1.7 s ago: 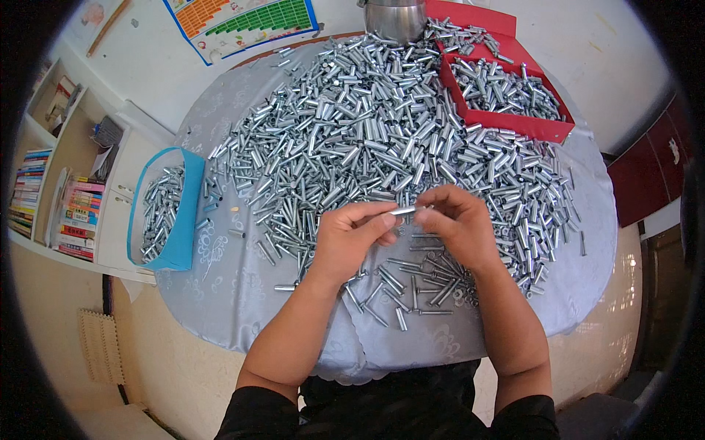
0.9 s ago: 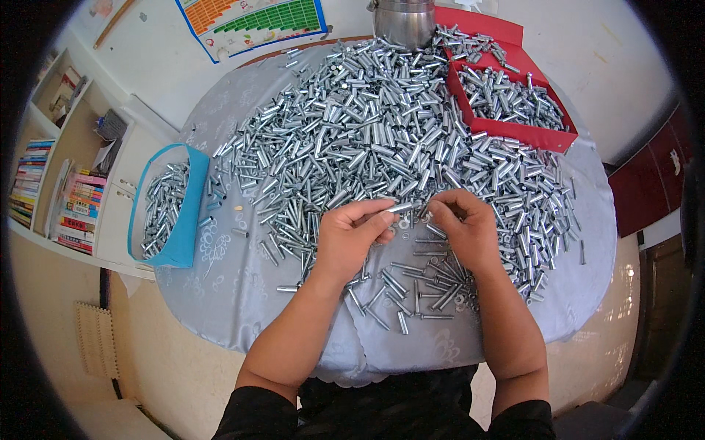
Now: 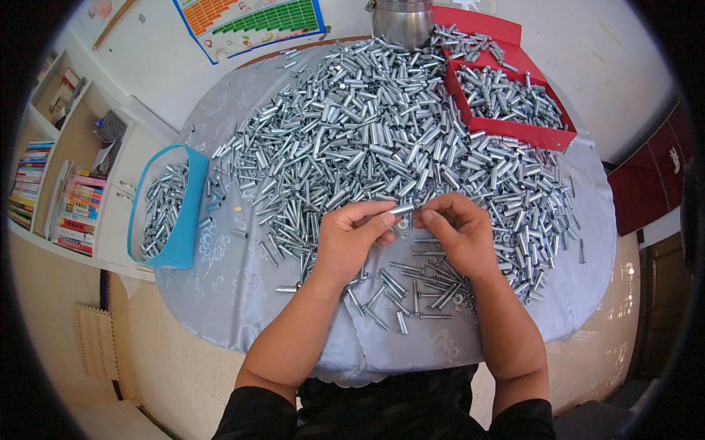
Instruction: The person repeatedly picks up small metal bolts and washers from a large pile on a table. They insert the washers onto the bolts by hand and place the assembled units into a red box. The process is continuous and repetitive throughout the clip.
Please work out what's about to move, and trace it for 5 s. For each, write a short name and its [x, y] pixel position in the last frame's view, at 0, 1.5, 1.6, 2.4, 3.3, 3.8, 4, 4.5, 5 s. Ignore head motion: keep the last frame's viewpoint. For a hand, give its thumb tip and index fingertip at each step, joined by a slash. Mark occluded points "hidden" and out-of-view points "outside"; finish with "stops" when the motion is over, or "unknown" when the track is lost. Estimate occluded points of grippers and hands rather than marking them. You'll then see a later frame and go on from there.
silver expansion bolt: hidden [393, 204] [393, 204] [404, 211] [407, 213] stops

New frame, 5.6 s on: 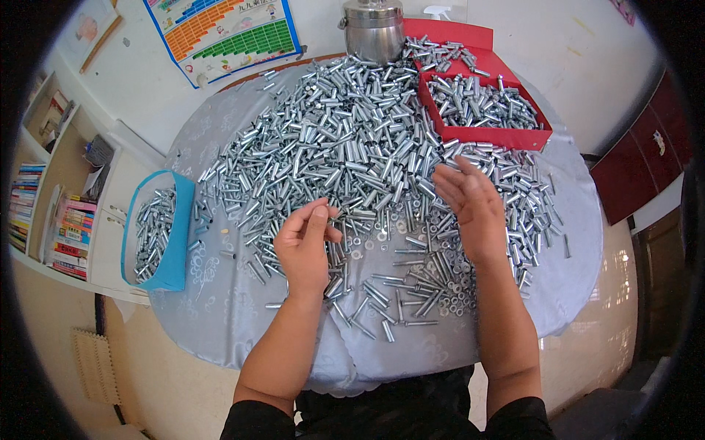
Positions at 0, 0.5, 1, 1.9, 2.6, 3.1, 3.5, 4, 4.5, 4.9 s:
left hand: [320, 210]/[324, 201] [315, 212]/[314, 200] [324, 225]/[323, 208] [376, 245]/[375, 225] [367, 238]/[373, 227] [367, 237]/[370, 226] [331, 214]/[333, 206] [318, 214]/[314, 203] [338, 222]/[334, 213] [329, 214]/[328, 206]
right hand: [472, 175]/[456, 160] [446, 190]/[436, 194] [437, 196]/[429, 200] [397, 245]/[392, 228] [400, 239]/[399, 232] [401, 240]/[398, 235] [488, 167]/[473, 150] [461, 180]/[448, 183] [442, 191]/[433, 194] [405, 225]/[390, 204]

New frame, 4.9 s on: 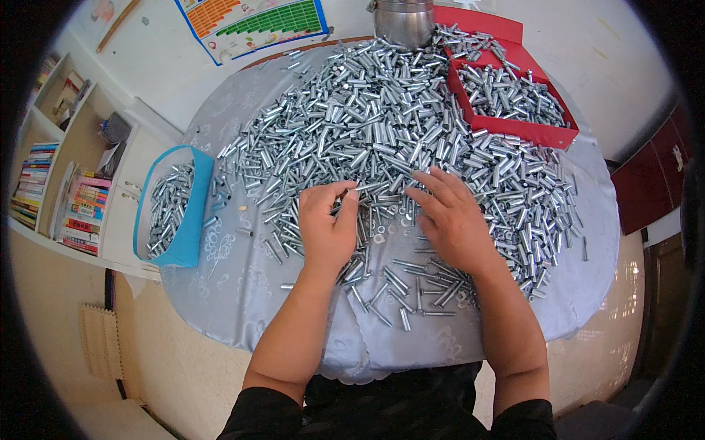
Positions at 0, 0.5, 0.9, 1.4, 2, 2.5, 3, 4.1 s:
silver expansion bolt: [359, 188] [388, 205] [393, 207] [402, 211] [402, 210] [382, 197] hidden [400, 207]
left hand: [353, 196]/[352, 187] [379, 213]/[382, 202] [381, 212]/[386, 202] [388, 216]/[394, 203] [391, 218]/[395, 207] [371, 205]/[373, 196] unknown
right hand: [429, 212]/[416, 190] [437, 213]/[429, 199] [429, 219]/[426, 203] [429, 219]/[427, 203] [428, 218]/[427, 208] [425, 220]/[425, 212] [416, 223]/[421, 215] [422, 216]/[424, 210]

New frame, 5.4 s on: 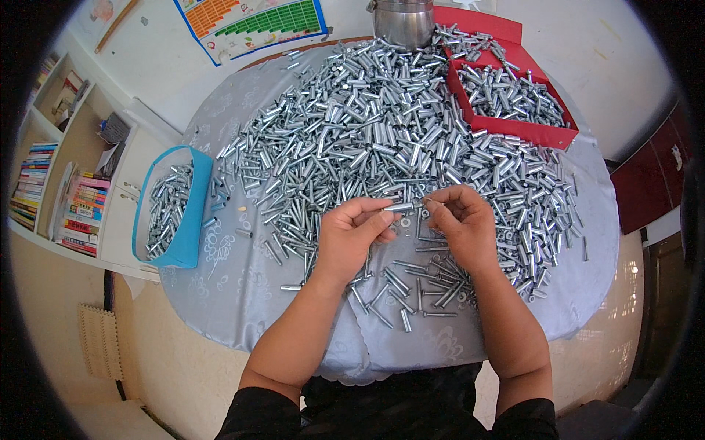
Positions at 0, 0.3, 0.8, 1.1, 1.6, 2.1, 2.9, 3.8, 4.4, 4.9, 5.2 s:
right hand: [430, 207]/[432, 203] [424, 216]/[426, 207] [445, 196]/[444, 193] [432, 221]/[431, 212] [429, 223]/[431, 213] [433, 209]/[434, 199] [433, 206]/[435, 217] [429, 213]/[429, 210] stops

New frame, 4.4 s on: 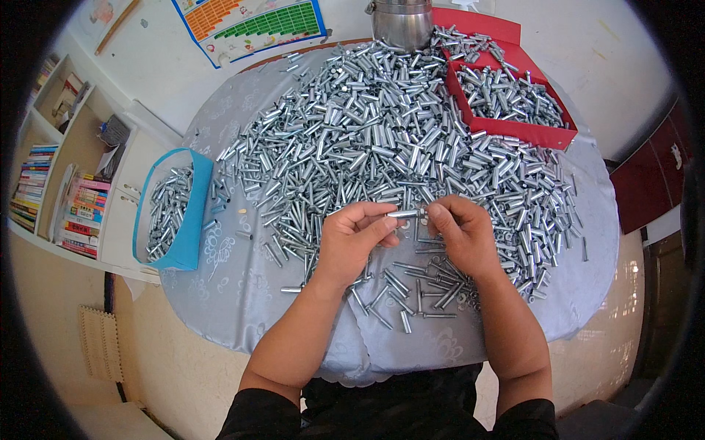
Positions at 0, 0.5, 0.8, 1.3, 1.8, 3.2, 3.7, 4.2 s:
right hand: [428, 221]/[428, 210] [427, 216]/[427, 213] [426, 218]/[425, 211] [427, 216]/[425, 214] [427, 216]/[424, 217] [481, 178]/[470, 176] [482, 178]/[472, 175] [436, 215]/[432, 204]

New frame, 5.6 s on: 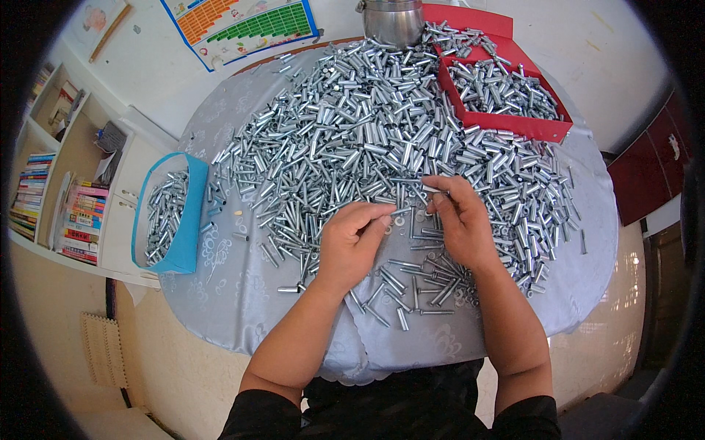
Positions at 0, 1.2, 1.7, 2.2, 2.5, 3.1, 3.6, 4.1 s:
silver expansion bolt: [399, 210] [396, 207] [396, 207] [399, 211] [397, 213] [385, 204] [392, 209] [397, 206]
silver metal sleeve: hidden [444, 196] [421, 198] [407, 208] [403, 210] [385, 204] [392, 209] [397, 206]
left hand: [385, 220]/[390, 209] [383, 219]/[388, 203] [383, 219]/[388, 203] [385, 218]/[390, 205] [393, 225]/[397, 207] [377, 212]/[379, 199] [382, 216]/[385, 202] [383, 217]/[388, 202]
right hand: [438, 200]/[430, 183] [444, 188]/[438, 175] [432, 195]/[429, 189] [422, 208]/[418, 199] [421, 213]/[418, 205] [434, 210]/[432, 203] [425, 222]/[426, 215] [428, 207]/[428, 203]

